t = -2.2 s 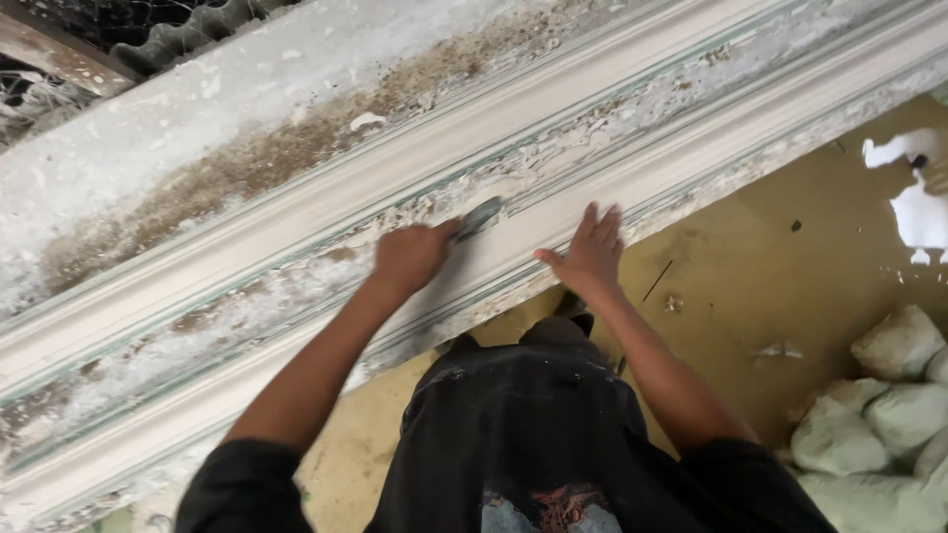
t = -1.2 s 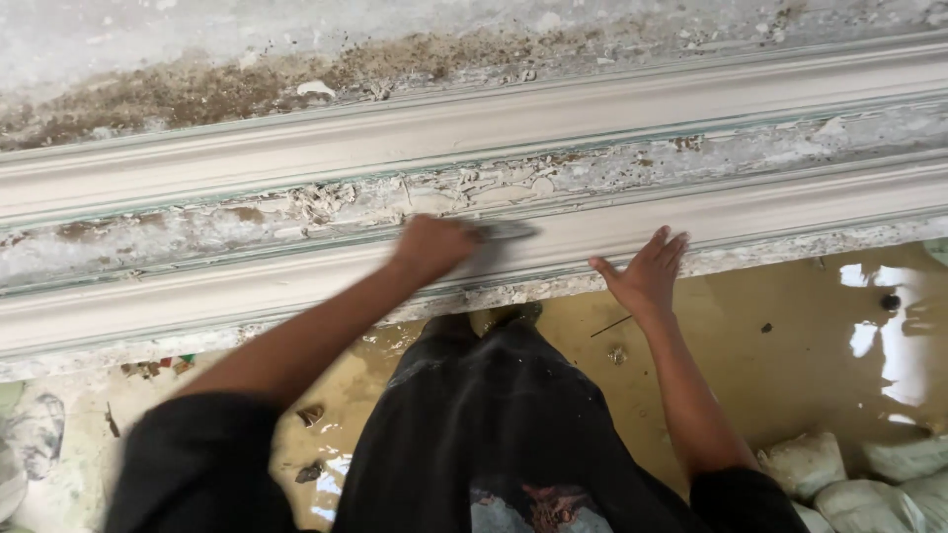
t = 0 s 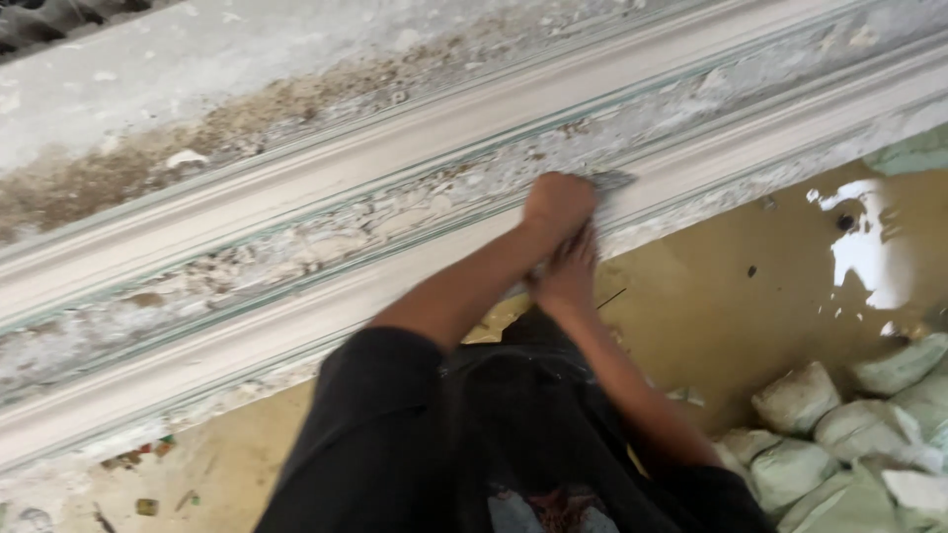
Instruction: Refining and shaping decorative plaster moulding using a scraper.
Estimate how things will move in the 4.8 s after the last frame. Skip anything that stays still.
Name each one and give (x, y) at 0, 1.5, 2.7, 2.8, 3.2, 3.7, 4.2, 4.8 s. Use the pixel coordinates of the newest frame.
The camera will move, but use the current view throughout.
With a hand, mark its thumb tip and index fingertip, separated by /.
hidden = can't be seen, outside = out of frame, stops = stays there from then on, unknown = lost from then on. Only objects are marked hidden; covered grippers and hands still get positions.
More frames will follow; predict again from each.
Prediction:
metal scraper with purple handle: (598, 184) (401, 237) (657, 133) (579, 175) (702, 135) (637, 168) (728, 143) (801, 87)
left hand: (578, 205)/(576, 204) (387, 256)/(382, 246) (627, 141)/(642, 133) (543, 198)/(564, 176) (676, 149)/(692, 129) (614, 186)/(614, 176) (698, 158)/(705, 139) (766, 108)/(765, 115)
right hand: (521, 270)/(575, 223) (635, 218)/(705, 168) (773, 162)/(820, 112) (790, 151)/(851, 96) (778, 155)/(844, 102) (778, 170)/(838, 118) (803, 170)/(865, 122) (826, 159)/(841, 118)

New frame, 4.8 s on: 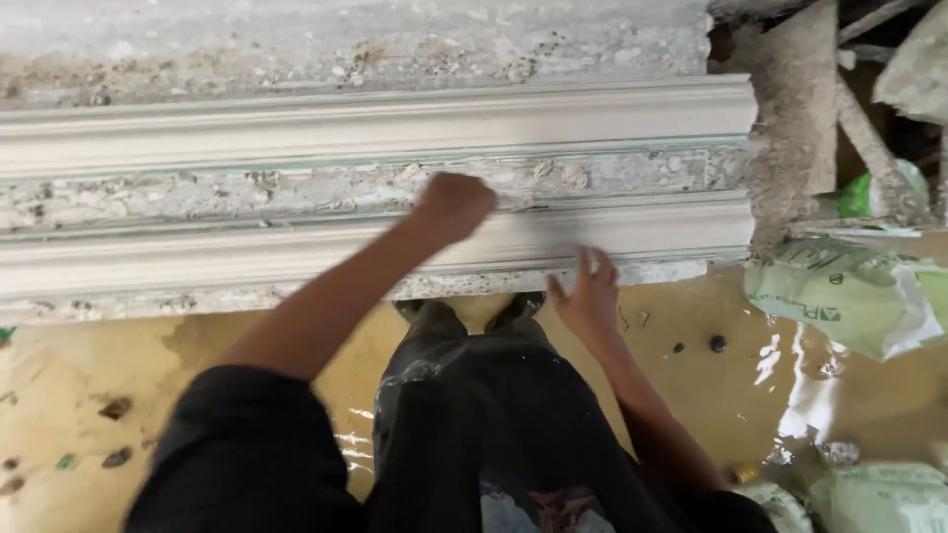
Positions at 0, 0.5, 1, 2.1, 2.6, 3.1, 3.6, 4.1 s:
metal scraper with purple handle: (507, 203) (295, 222) (521, 223) (572, 241) (598, 250) (617, 261) (629, 259) (761, 248)
left hand: (466, 212)/(465, 218) (267, 235)/(270, 217) (494, 233)/(496, 221) (558, 250)/(550, 235) (573, 255)/(579, 245) (569, 269)/(604, 253) (598, 271)/(615, 254) (726, 258)/(725, 256)
right hand: (548, 281)/(581, 246) (576, 268)/(641, 240) (576, 292)/(635, 257) (706, 300)/(769, 303) (702, 306)/(725, 301) (706, 302)/(733, 289) (705, 303)/(735, 289) (708, 303)/(741, 293)

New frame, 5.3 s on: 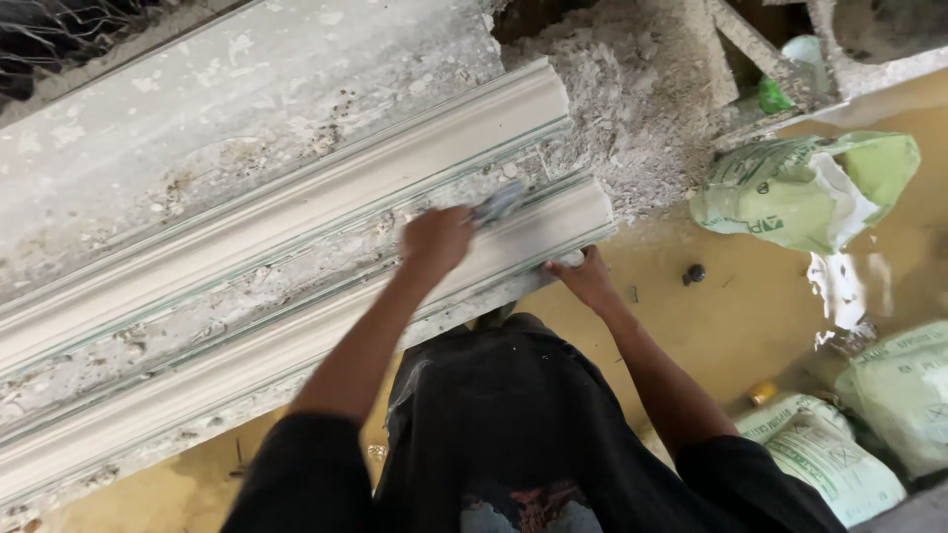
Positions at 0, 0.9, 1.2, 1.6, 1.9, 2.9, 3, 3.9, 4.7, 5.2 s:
metal scraper with purple handle: (486, 210) (609, 156) (444, 243) (229, 503) outside outside outside outside outside outside
left hand: (471, 226)/(467, 229) (584, 179)/(587, 166) (443, 278)/(433, 256) (263, 521)/(236, 516) outside outside outside outside outside outside
right hand: (546, 264)/(582, 246) (553, 257)/(587, 238) (605, 217)/(624, 225) (391, 258)/(396, 242) outside/(147, 527) outside outside outside outside outside

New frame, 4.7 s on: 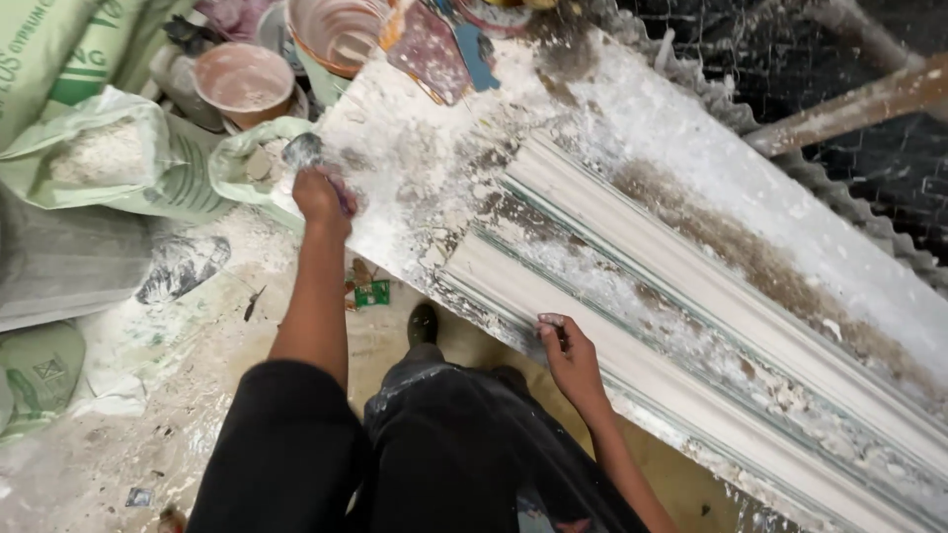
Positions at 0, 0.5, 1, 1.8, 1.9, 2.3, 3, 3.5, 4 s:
metal scraper with purple handle: (315, 166) (490, 273) (504, 304) (509, 303) (511, 301) (521, 306) (502, 307) stops
left hand: (311, 172)/(326, 172) (511, 316)/(510, 283) (484, 308)/(487, 284) (471, 301)/(490, 271) (468, 303)/(489, 272) (461, 281)/(476, 242) (463, 318)/(478, 286) (472, 295)/(480, 278) (469, 295)/(479, 279)
right hand: (545, 327)/(540, 320) (518, 307)/(510, 286) (516, 330)/(515, 310) (523, 324)/(516, 301) (528, 320)/(518, 299) (529, 323)/(522, 303) (511, 329)/(510, 312) (512, 320)/(507, 302) (505, 320)/(504, 309)

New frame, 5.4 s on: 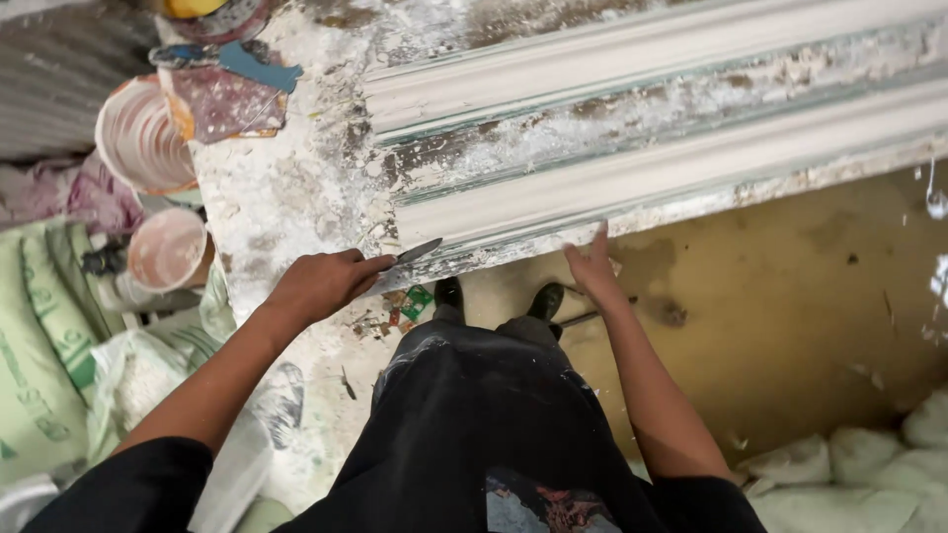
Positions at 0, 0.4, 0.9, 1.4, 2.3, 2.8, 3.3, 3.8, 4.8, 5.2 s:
metal scraper with purple handle: (403, 258) (445, 239) (458, 233) (476, 228) (506, 217) (536, 210) (555, 209) (743, 177) (860, 169) (829, 175)
left hand: (374, 280)/(391, 259) (422, 253)/(436, 242) (436, 243)/(447, 233) (453, 242)/(463, 228) (486, 230)/(495, 219) (523, 219)/(525, 211) (535, 223)/(543, 211) (729, 187)/(729, 182) (830, 180)/(828, 180) (829, 177)/(790, 177)
right hand: (566, 243)/(606, 220) (548, 235)/(593, 213) (550, 232)/(597, 211) (548, 233)/(592, 213) (548, 232)/(589, 210) (549, 232)/(589, 212) (561, 235)/(619, 220) (575, 267)/(624, 239) (755, 227)/(758, 213) (840, 273)/(824, 266)

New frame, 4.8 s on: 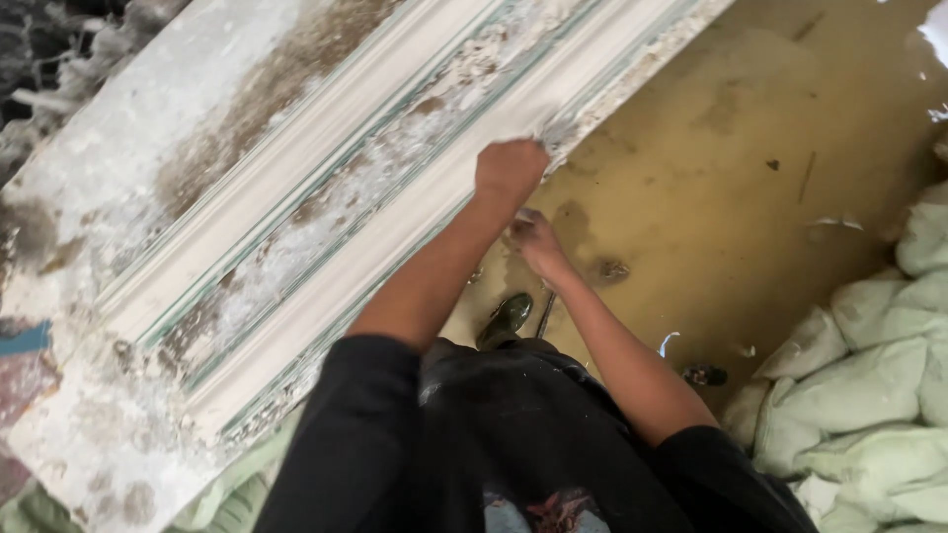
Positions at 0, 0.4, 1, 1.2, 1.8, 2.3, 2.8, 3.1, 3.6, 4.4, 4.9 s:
metal scraper with purple handle: (545, 144) (509, 171) (675, 89) (761, 40) (610, 164) (784, 46) outside (747, 37) outside outside outside
left hand: (526, 168)/(528, 167) (503, 177)/(479, 189) (655, 98)/(644, 107) (738, 56)/(733, 60) (583, 188)/(593, 156) (759, 64)/(760, 59) outside (750, 36)/(721, 38) outside outside outside
right hand: (514, 229)/(521, 208) (614, 231)/(609, 224) (652, 181)/(644, 180) (679, 158)/(674, 155) (726, 122)/(717, 125) (758, 91)/(744, 101) (807, 57)/(796, 76) (812, 36)/(805, 52) (808, 31)/(812, 26) outside outside

